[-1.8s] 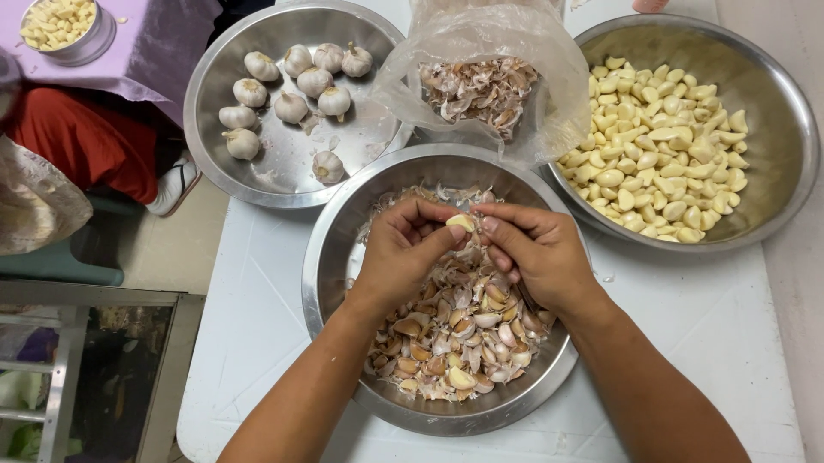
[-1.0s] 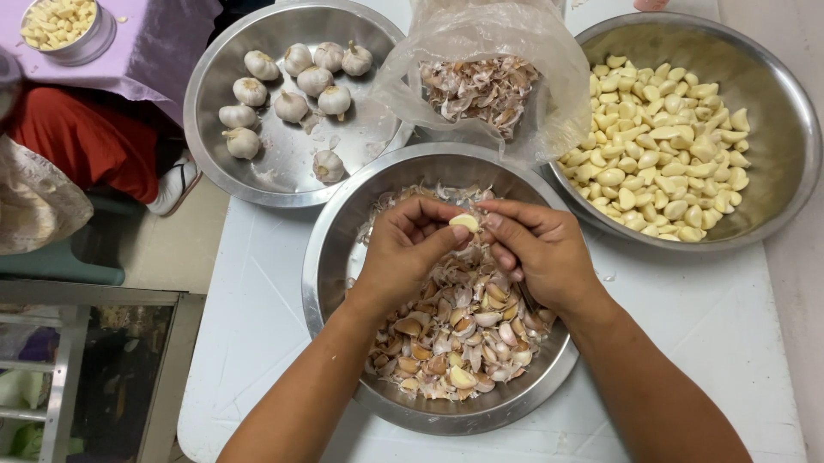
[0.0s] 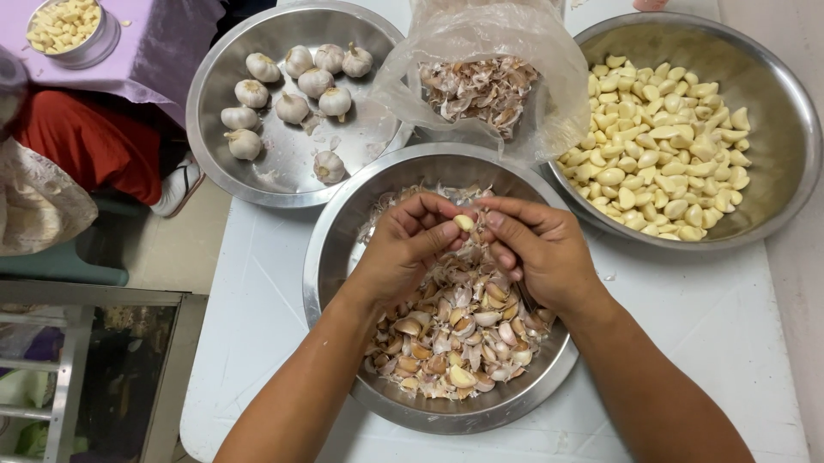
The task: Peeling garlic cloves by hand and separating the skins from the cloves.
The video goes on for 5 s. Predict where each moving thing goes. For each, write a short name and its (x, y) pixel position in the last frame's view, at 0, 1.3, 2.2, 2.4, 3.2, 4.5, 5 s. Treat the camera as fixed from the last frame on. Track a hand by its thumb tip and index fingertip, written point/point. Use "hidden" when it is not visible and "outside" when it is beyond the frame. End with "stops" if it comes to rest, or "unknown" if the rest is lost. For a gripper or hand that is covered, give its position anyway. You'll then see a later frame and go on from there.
garlic clove: (463, 223) (435, 221) hidden hidden hidden hidden hidden
left hand: (458, 226)/(456, 212) (434, 226)/(443, 177) (612, 195)/(630, 150) (591, 168)/(619, 141) (462, 239)/(474, 228) (474, 229)/(465, 202) (464, 216)/(464, 198)
right hand: (493, 219)/(482, 200) (491, 218)/(483, 205) (483, 242)/(482, 248) (500, 225)/(494, 217) (524, 191)/(519, 180) (486, 223)/(478, 201) (483, 221)/(473, 194)

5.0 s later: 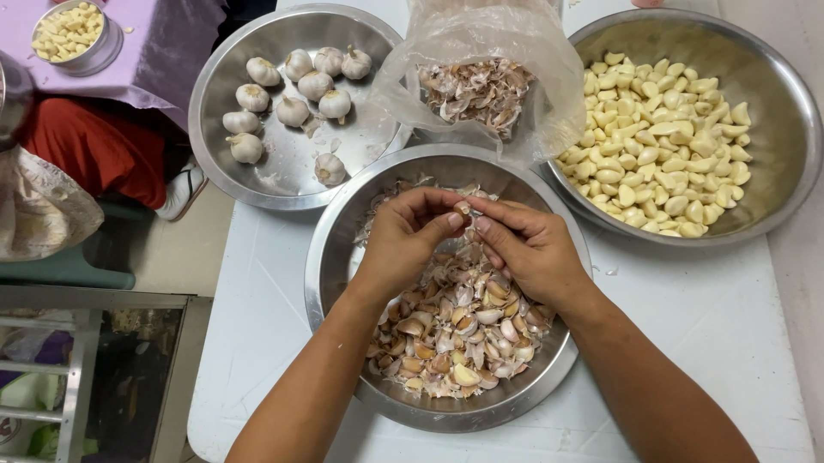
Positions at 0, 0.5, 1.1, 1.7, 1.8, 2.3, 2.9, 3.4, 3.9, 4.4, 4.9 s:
garlic clove: (462, 210) (466, 209) (468, 217) (434, 195) (437, 195) (461, 209) (464, 213) (473, 212) (457, 210) (461, 217) (455, 206)
left hand: (462, 216)/(462, 198) (469, 219)/(463, 200) (479, 228)/(468, 211) (435, 203)/(434, 182) (437, 205)/(437, 182) (465, 219)/(460, 198) (468, 219)/(461, 199) (477, 219)/(473, 201) (462, 216)/(459, 197) (468, 222)/(463, 201) (452, 213)/(458, 194)

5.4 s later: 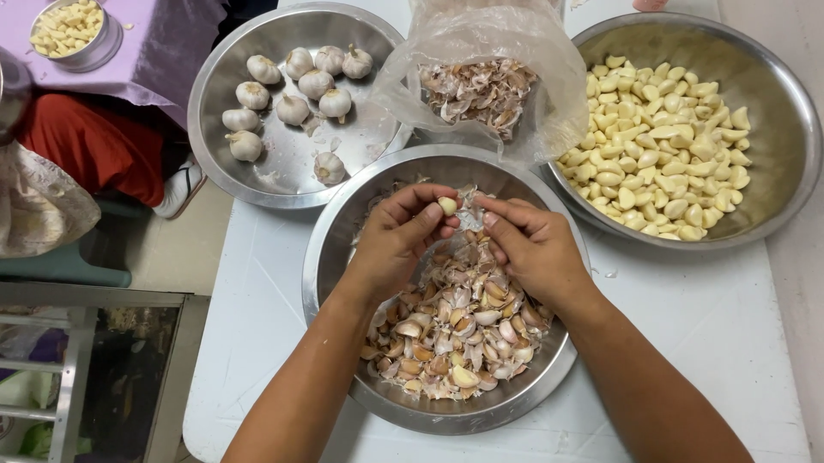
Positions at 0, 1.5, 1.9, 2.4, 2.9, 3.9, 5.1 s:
garlic clove: (447, 205) (462, 211) (471, 215) (453, 202) (451, 206) hidden hidden
left hand: (441, 206)/(452, 194) (464, 216)/(463, 192) (465, 214)/(471, 199) (445, 206)/(454, 185) (457, 215)/(452, 192) (551, 178)/(559, 168) (474, 207)/(482, 190)
right hand: (489, 220)/(480, 200) (475, 228)/(469, 198) (484, 223)/(478, 197) (503, 206)/(494, 188) (480, 231)/(479, 183) (484, 234)/(479, 227) (516, 196)/(512, 172)

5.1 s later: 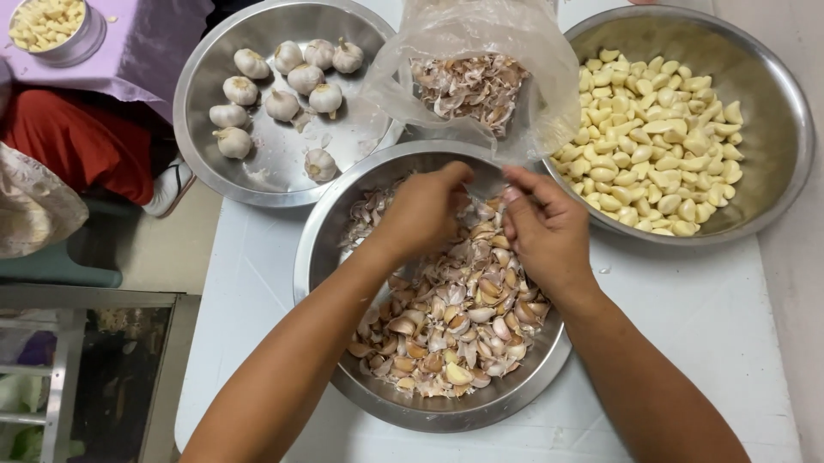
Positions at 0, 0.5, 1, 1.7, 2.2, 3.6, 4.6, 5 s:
garlic clove: hidden (457, 208) (460, 212) (440, 195) (460, 211) (472, 206) (454, 212) (464, 219)
left hand: (467, 205)/(475, 187) (459, 214)/(460, 194) (466, 216)/(458, 200) (442, 204)/(441, 184) (463, 217)/(459, 195) (436, 199)/(441, 185) (463, 224)/(453, 202) (472, 233)/(464, 205)
right hand: (509, 194)/(505, 170) (470, 223)/(462, 198) (472, 222)/(462, 196) (473, 221)/(463, 201) (470, 220)/(463, 195) (499, 205)/(491, 187) (474, 225)/(466, 203) (486, 221)/(475, 206)

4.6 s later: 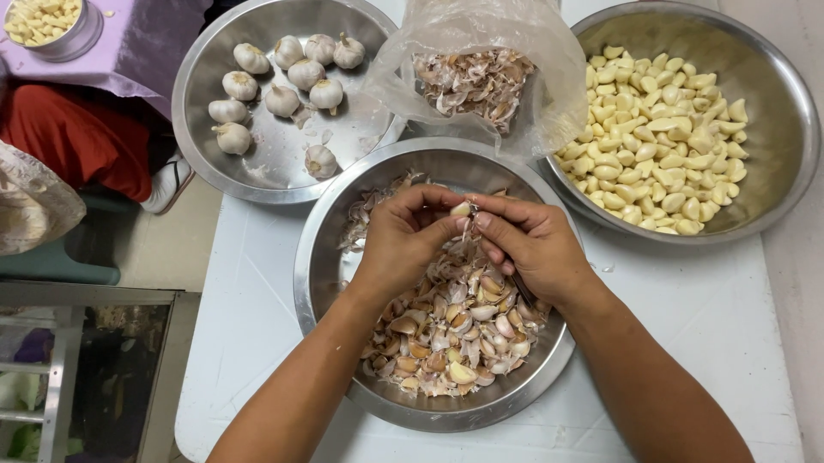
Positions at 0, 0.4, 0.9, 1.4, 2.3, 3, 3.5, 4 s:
garlic clove: (461, 210) (471, 217) (464, 208) (455, 203) (458, 207) (469, 212) (448, 196) (458, 202)
left hand: (470, 221)/(459, 199) (480, 230)/(471, 202) (465, 221)/(462, 192) (455, 211)/(448, 192) (460, 217)/(457, 196) (473, 223)/(469, 186) (444, 199)/(442, 187) (459, 211)/(453, 196)
right hand: (481, 223)/(472, 200) (493, 219)/(482, 204) (491, 209)/(482, 192) (479, 220)/(475, 194) (483, 209)/(479, 194) (482, 210)/(476, 193) (486, 209)/(480, 186) (476, 223)/(465, 193)

